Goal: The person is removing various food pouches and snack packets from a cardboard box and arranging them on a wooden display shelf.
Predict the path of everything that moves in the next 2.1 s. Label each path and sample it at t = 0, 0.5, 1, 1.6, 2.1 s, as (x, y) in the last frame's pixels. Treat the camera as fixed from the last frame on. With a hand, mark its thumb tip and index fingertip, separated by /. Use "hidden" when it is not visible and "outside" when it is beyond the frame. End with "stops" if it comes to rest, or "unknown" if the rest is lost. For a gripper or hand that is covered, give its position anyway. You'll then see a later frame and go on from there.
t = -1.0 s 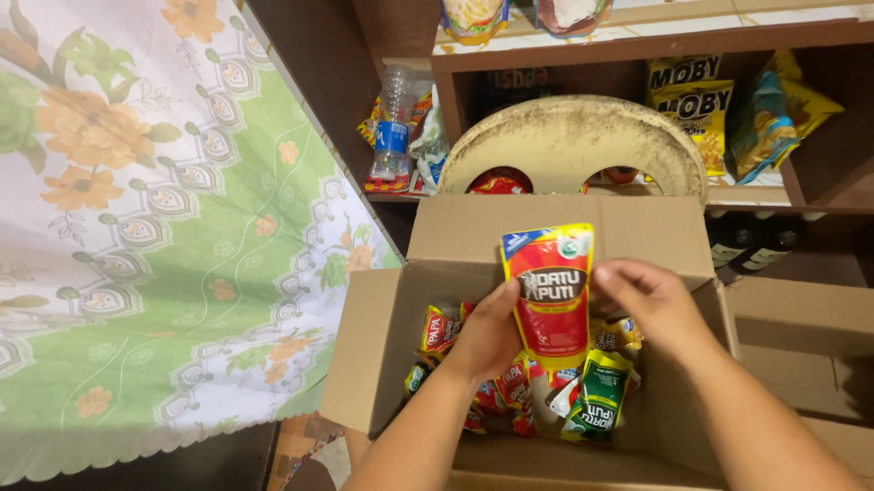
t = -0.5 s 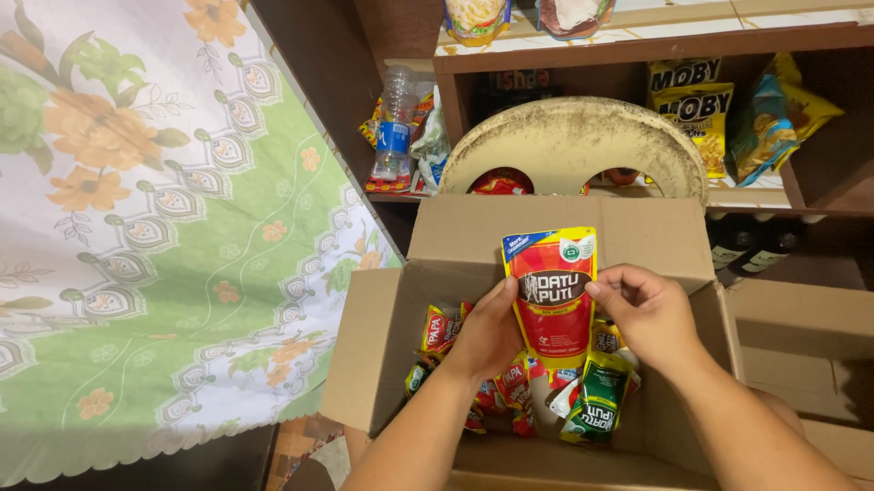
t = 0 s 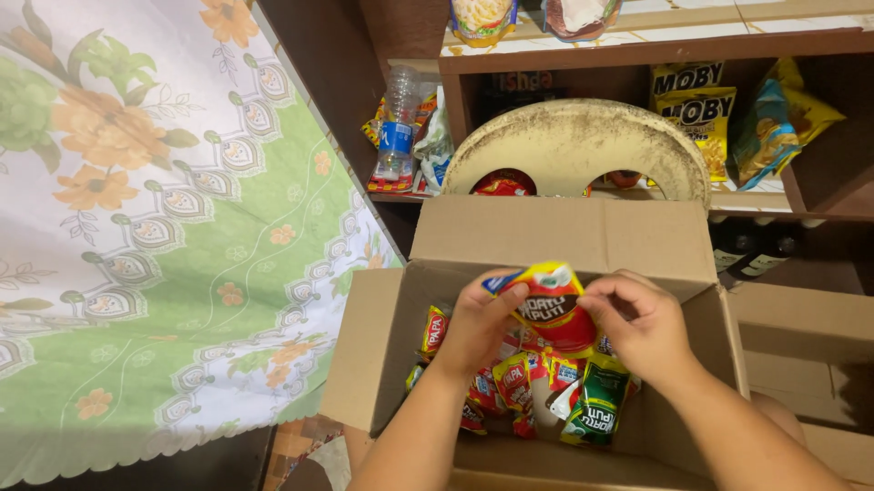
red Datu Puti pouch: (546, 308) (540, 319) (540, 317) (534, 314) (526, 311)
left hand: (518, 286)/(532, 277) (534, 300)/(531, 294) (535, 298)/(531, 296) (527, 291)/(524, 289) (512, 284)/(511, 281)
right hand: (587, 302)/(588, 298) (558, 325)/(558, 300) (553, 320)/(554, 306) stops

